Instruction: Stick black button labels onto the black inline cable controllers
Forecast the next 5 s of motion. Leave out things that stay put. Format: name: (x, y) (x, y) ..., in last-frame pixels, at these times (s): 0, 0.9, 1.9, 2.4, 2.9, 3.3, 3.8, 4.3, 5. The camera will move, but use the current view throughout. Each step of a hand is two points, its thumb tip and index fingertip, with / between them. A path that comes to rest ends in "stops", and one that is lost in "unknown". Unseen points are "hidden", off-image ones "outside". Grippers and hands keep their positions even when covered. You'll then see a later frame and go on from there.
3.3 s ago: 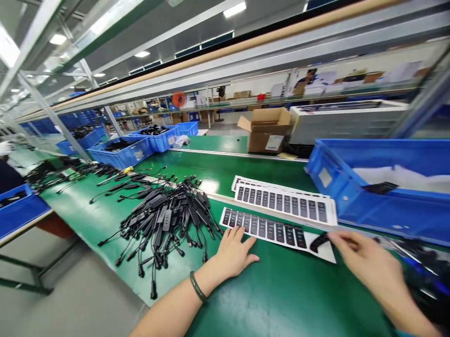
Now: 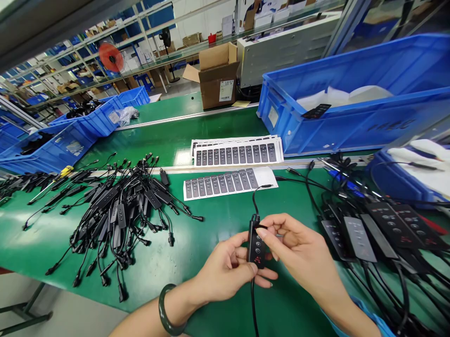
black inline cable controller: (164, 177) (164, 177) (164, 177) (164, 177) (164, 177) (160, 174) (148, 166) (248, 234) (256, 242)
black button label: (252, 178) (252, 178) (252, 178) (252, 178) (251, 190) (250, 204) (261, 201) (285, 228) (260, 245)
left hand: (271, 267)/(268, 235) (265, 256)/(268, 257) (222, 219)/(216, 197) (222, 222)/(215, 201) (186, 191)/(183, 185) (161, 169)/(157, 168) (152, 170)/(153, 159) (265, 263)/(258, 223) (272, 276)/(268, 229)
right hand: (258, 229)/(261, 231) (258, 224)/(248, 228) (402, 183)/(398, 169) (257, 176)/(255, 175) unknown

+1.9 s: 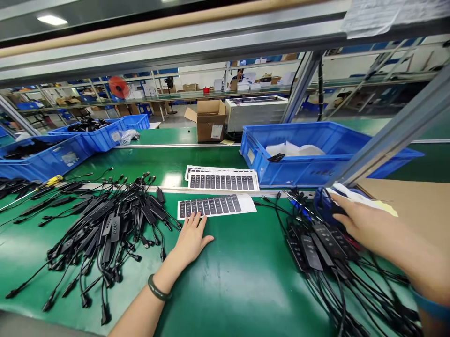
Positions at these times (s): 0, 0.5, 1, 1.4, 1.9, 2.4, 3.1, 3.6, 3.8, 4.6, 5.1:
black inline cable controller: (160, 196) (160, 196) (160, 196) (158, 192) (157, 182) (235, 245) (241, 251) stops
black button label: (236, 203) (236, 203) (235, 212) (235, 221) (244, 218) (261, 234) (244, 247) stops
left hand: (212, 236)/(207, 216) (212, 239)/(206, 220) (182, 208)/(180, 202) (161, 186)/(157, 185) (162, 185)/(163, 176) (248, 264)/(242, 235) (253, 273)/(250, 240) (252, 272)/(249, 240) (252, 271)/(250, 241) (251, 276)/(250, 242) (255, 275)/(252, 261)
right hand: (330, 210)/(327, 201) (241, 200)/(240, 200) unknown

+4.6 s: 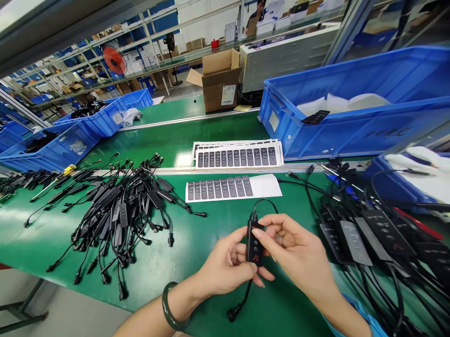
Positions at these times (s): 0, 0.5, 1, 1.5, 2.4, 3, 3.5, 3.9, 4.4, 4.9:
black inline cable controller: (164, 185) (164, 185) (164, 185) (164, 185) (169, 182) (174, 180) (244, 232) (246, 234) stops
black button label: (247, 186) (247, 186) (247, 186) (247, 186) (277, 172) (263, 200) (258, 231) (252, 235) stops
white backing sheet of labels: (233, 188) (233, 188) (233, 188) (227, 188) (234, 209) stops
left hand: (269, 274)/(268, 232) (274, 278)/(271, 254) (256, 242)/(260, 248) (222, 222)/(221, 199) (197, 197)/(193, 188) (184, 180)/(185, 179) (260, 257)/(255, 221) (262, 261)/(260, 227) stops
right hand: (255, 229)/(259, 224) (245, 245)/(243, 225) (251, 234)/(243, 213) (426, 192)/(409, 159) (291, 164)/(289, 170) (274, 200)/(276, 198) (257, 219)/(262, 217) (249, 223)/(254, 221) stops

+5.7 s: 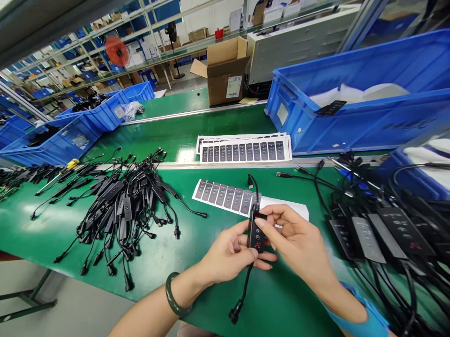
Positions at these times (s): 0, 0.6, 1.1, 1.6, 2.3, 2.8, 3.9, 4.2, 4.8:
black inline cable controller: hidden hidden hidden hidden hidden (166, 170) (251, 222) (253, 226) (254, 227)
black button label: hidden hidden hidden hidden (275, 177) (259, 202) (258, 224) (256, 227) (256, 228)
white backing sheet of labels: (246, 203) (246, 203) (246, 203) (248, 204) (242, 194) stops
left hand: (273, 253)/(269, 221) (274, 255)/(271, 241) (260, 231)/(265, 236) (233, 226)/(231, 204) (214, 202)/(209, 187) (173, 174)/(176, 171) (268, 247)/(263, 216) (267, 252)/(267, 221) (267, 252)/(267, 222)
right hand: (257, 219)/(260, 216) (250, 227)/(249, 213) (253, 222)/(246, 205) (430, 176)/(416, 167) (289, 175)/(289, 176) (276, 198)/(274, 200) (259, 210)/(261, 209) (256, 213)/(258, 212) (255, 213)/(257, 212)

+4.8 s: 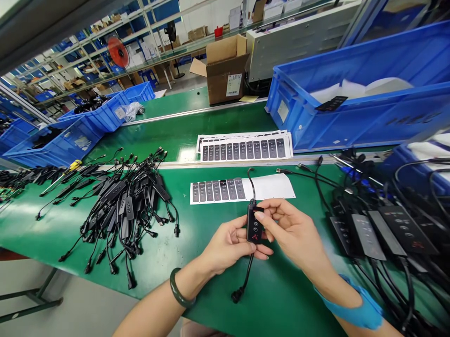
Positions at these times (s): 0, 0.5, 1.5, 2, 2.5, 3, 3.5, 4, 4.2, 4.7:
black inline cable controller: (255, 225) (254, 225) (254, 225) (249, 224) (311, 193) hidden hidden hidden hidden hidden
black inline cable controller: (162, 190) (162, 190) (162, 190) (162, 190) (162, 190) (162, 190) (162, 190) (155, 181) (170, 183) (224, 198)
black button label: (257, 226) (256, 226) (255, 225) (249, 224) (311, 193) hidden hidden hidden hidden hidden
black button label: (240, 189) (240, 189) (240, 189) (240, 189) (240, 189) (240, 189) (240, 189) (240, 189) (240, 199) (259, 185)
white backing sheet of labels: (243, 189) (243, 189) (243, 189) (243, 189) (243, 189) (240, 194) (241, 199) stops
left hand: (267, 249)/(267, 220) (266, 245)/(267, 218) (271, 249)/(268, 223) (258, 225)/(259, 231) (243, 219)/(242, 206) (226, 220)/(222, 200) (197, 200)/(190, 189) (159, 186)/(157, 179) (180, 186)/(182, 179) (236, 211)/(231, 197)
right hand: (255, 211)/(258, 210) (255, 212)/(257, 209) (248, 222)/(256, 198) (257, 211)/(246, 208) (322, 185)/(312, 161) (276, 181)/(269, 176) (259, 178)/(258, 178) (239, 187)/(238, 189) (241, 186)/(240, 190) (275, 184)/(274, 187)

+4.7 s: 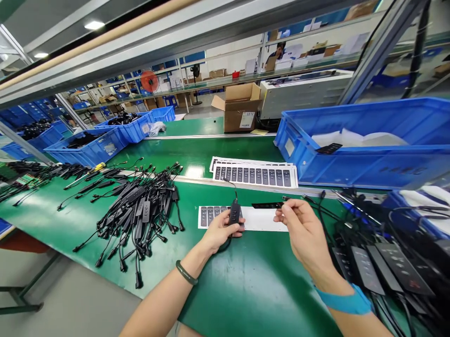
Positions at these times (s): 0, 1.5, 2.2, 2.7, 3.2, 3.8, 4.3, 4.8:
black inline cable controller: (234, 214) (257, 239) (258, 240) (257, 235) (254, 235) hidden hidden hidden
black button label: (269, 205) (260, 240) (259, 242) (257, 236) (253, 236) hidden hidden hidden
black button label: (241, 214) (241, 214) (241, 214) (241, 214) (241, 214) (241, 214) (245, 222) (269, 216)
white backing sheet of labels: (246, 219) (246, 219) (246, 219) (246, 219) (246, 219) (247, 217) (256, 226) (247, 219)
left hand: (245, 227)/(241, 214) (266, 254)/(266, 231) (267, 257)/(266, 231) (268, 252)/(268, 249) (259, 236)/(259, 245) (234, 240)/(236, 222) (232, 237)/(238, 225) (184, 195)/(180, 195)
right hand: (283, 206)/(281, 209) (259, 226)/(263, 227) (260, 226)/(263, 227) (249, 233)/(250, 226) (254, 229)/(250, 216) (410, 206)/(398, 193) (246, 212)/(244, 213) (281, 215)/(281, 217)

